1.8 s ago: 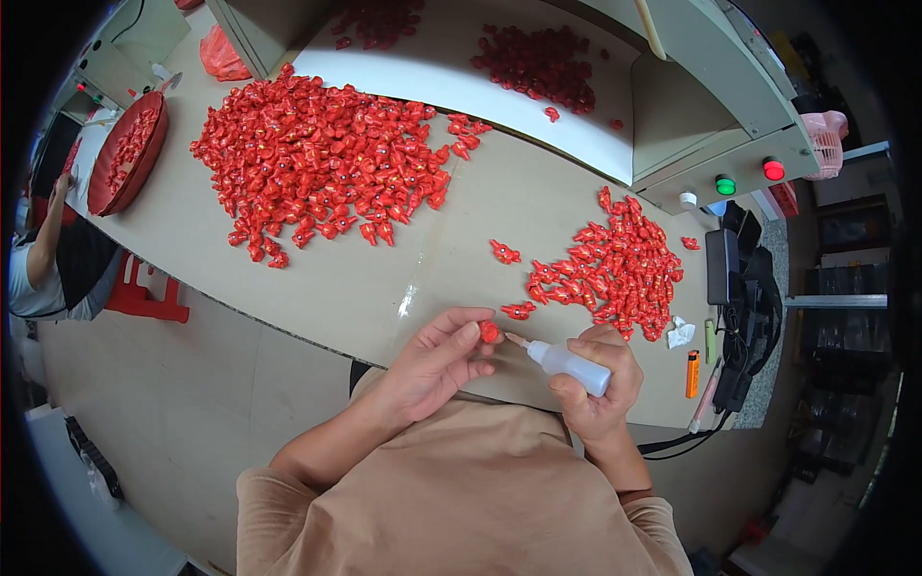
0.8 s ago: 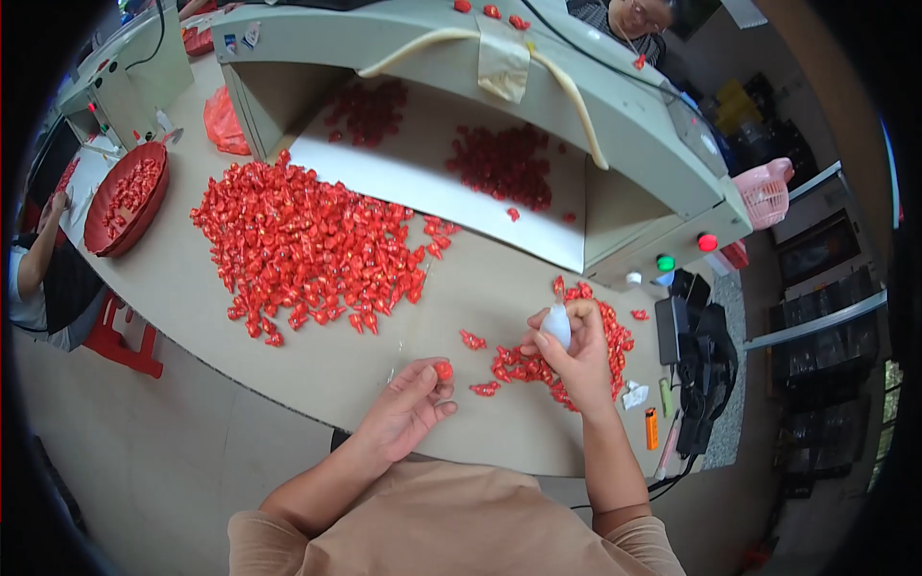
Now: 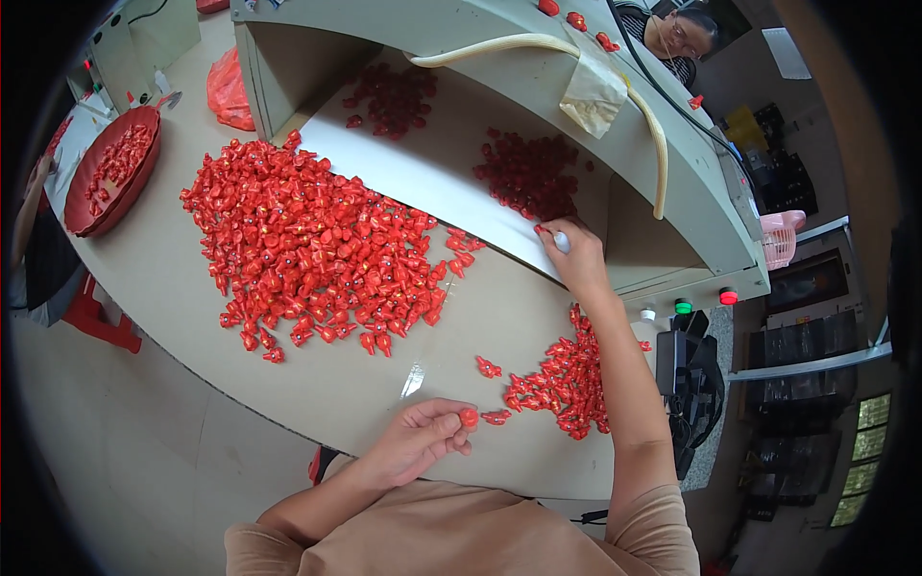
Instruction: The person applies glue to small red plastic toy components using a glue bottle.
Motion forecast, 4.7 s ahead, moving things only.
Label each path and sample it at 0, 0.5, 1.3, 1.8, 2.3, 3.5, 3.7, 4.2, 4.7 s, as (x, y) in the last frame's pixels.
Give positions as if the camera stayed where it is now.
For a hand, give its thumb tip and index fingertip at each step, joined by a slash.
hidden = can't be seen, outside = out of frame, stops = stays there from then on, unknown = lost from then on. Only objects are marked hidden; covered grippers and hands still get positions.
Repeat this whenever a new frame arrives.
translucent white glue bottle: (562, 242) (560, 424) (540, 450) (544, 446) stops
red plastic toy body: (468, 418) (476, 415) (480, 422) stops
red plastic toy head: (540, 229) (511, 409) (489, 432) stops
left hand: (447, 420)/(470, 411) (458, 416)/(476, 403) (465, 420)/(482, 408) (471, 424)/(483, 411) (475, 432)/(485, 418) stops
right hand: (547, 238)/(549, 224) (521, 413)/(526, 400) (501, 435)/(510, 422) (503, 435)/(509, 424) stops

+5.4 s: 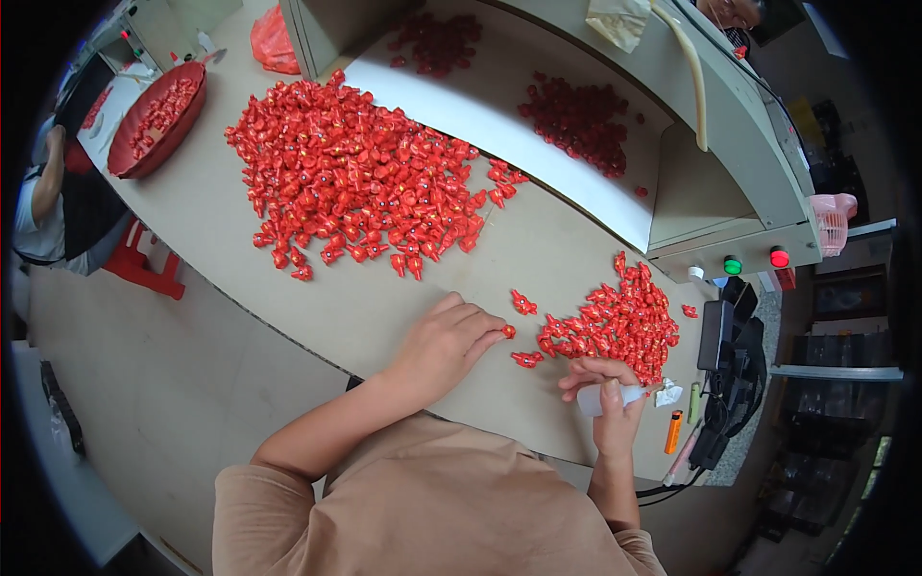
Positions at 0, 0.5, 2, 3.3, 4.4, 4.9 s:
translucent white glue bottle: (605, 397) (601, 409) (558, 419) stops
left hand: (498, 339)/(498, 329) (466, 251)/(461, 234) (473, 357)/(479, 373) (476, 357)/(482, 375) (474, 358)/(479, 373) (472, 355)/(482, 367)
right hand: (604, 380)/(586, 363) (589, 398)/(586, 381) (519, 441)/(565, 401) (522, 432)/(564, 396) stops

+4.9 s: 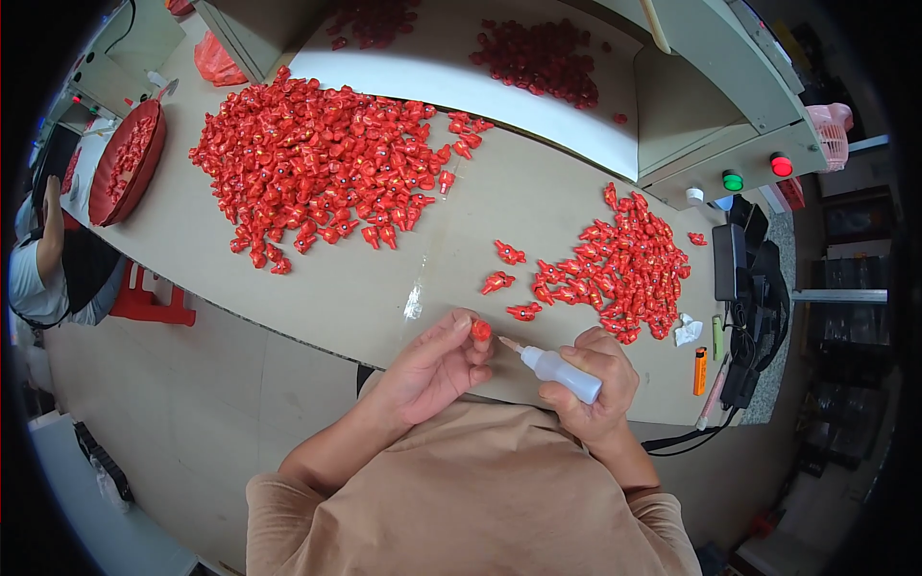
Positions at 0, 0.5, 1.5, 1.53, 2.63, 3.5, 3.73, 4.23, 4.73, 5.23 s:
translucent white glue bottle: (562, 373) (558, 374) (594, 286) (596, 273) (590, 220) (572, 380) (575, 374) (567, 365) (572, 367) (570, 359)
red plastic toy body: (481, 331) (481, 330) (457, 300) (453, 296) (470, 291) (505, 337) stops
red plastic toy head: hidden hidden hidden hidden (531, 207) (515, 341) stops
left hand: (460, 317)/(473, 329) (459, 320)/(479, 316) (437, 297)/(453, 302) (434, 293)/(450, 298) (447, 296)/(467, 287) (485, 342)/(505, 332) (489, 345)/(509, 336) stops
right hand: (521, 393)/(564, 354) (520, 392)/(561, 352) (582, 290)/(599, 278) (582, 276)/(601, 261) (542, 212)/(542, 203) (529, 355)/(526, 339) (530, 358)/(528, 340) (527, 352)/(522, 336) (535, 361)/(525, 345) (536, 354)/(528, 340)

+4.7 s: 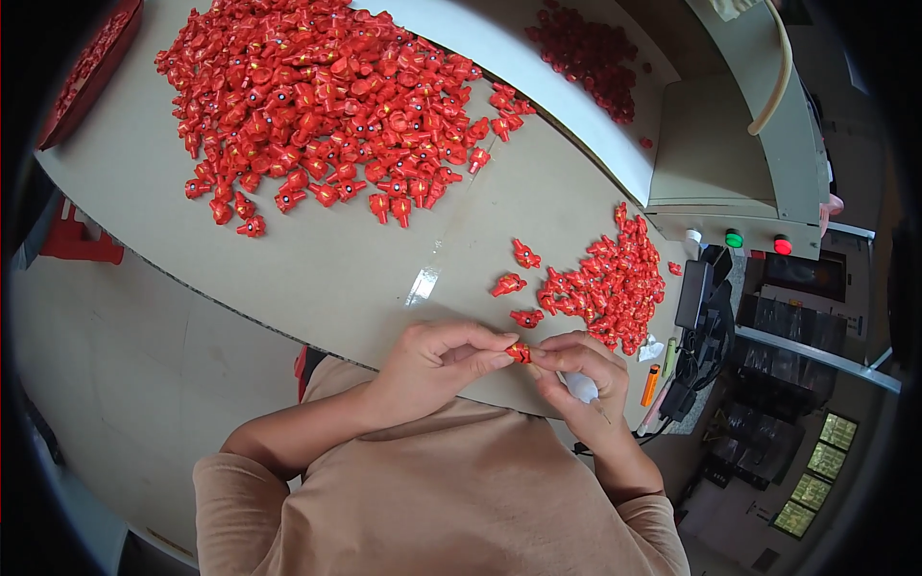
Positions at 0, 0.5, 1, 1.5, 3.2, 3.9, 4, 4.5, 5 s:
translucent white glue bottle: (581, 386) (576, 377) (577, 377) (578, 376) (573, 374) (581, 373) (579, 374) (616, 370) (599, 383)
red plastic toy body: (516, 351) (512, 346) (519, 328) (520, 338) (508, 340) (512, 352) (510, 350) (512, 345) (515, 339)
red plastic toy head: (526, 354) (523, 350) (530, 329) (530, 345) (519, 344) (526, 347) stops
left hand: (499, 360)/(511, 347) (501, 354)/(509, 343) (510, 347)/(514, 335) (506, 348)/(515, 339) (497, 355)/(505, 338) (500, 351)/(499, 354) (500, 349)/(498, 354) (529, 364)/(530, 348) (575, 462)/(604, 461)
right hand: (539, 373)/(537, 359) (538, 365)/(537, 352) (540, 355)/(544, 346) (535, 356)/(538, 350) (532, 362)/(533, 350) (542, 361)/(539, 341) (540, 362)/(538, 340) (586, 353)/(584, 334) (592, 365)/(582, 342)

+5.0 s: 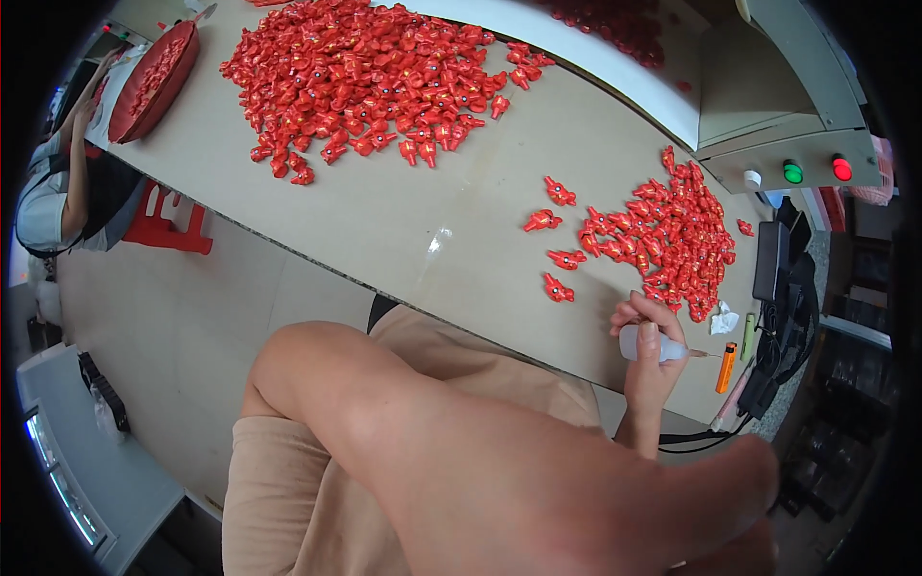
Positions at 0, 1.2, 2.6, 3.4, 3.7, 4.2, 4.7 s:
translucent white glue bottle: (653, 344) (654, 336) (628, 332) (624, 326) (622, 326) (625, 328) (628, 332)
left hand: (581, 401)/(615, 399) (527, 84)/(532, 64) (511, 263)/(530, 283) (511, 263)/(529, 286) (512, 265)/(528, 287) (511, 263)/(532, 281) (510, 270)/(533, 266)
right hand: (644, 321)/(634, 297) (623, 324)/(663, 290) (591, 338)/(635, 308) (587, 329)/(630, 303) (587, 327)/(632, 302) (583, 333)/(635, 306) (592, 338)/(636, 311)

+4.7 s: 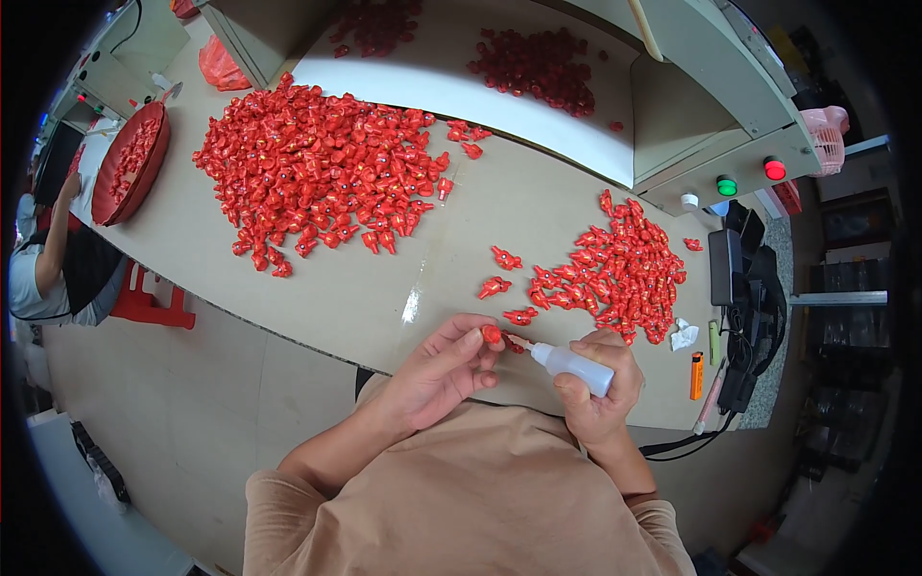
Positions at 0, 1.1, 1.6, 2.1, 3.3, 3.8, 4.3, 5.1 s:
translucent white glue bottle: (575, 369) (602, 144) (583, 116) (603, 228) (568, 378) (569, 377) (564, 376) (570, 371)
red plastic toy body: (491, 334) (474, 299) (476, 308) (483, 301) (504, 347) (505, 350) (502, 348) (512, 342)
red plastic toy head: hidden hidden (552, 112) (552, 208) (513, 350) (517, 352) (512, 348) (522, 343)
left hand: (470, 331)/(489, 325) (456, 305)/(474, 291) (455, 312)/(474, 301) (461, 308)/(483, 298) (488, 352)/(499, 341) (490, 356)/(504, 346) (488, 356)/(501, 344) (499, 349)/(512, 337)
right hand: (543, 379)/(580, 350) (578, 140)/(581, 138) (562, 121)/(573, 115) (566, 215)/(562, 209) (529, 362)/(524, 346) (535, 367)/(525, 348) (530, 369)/(522, 348) (533, 360)/(528, 339)

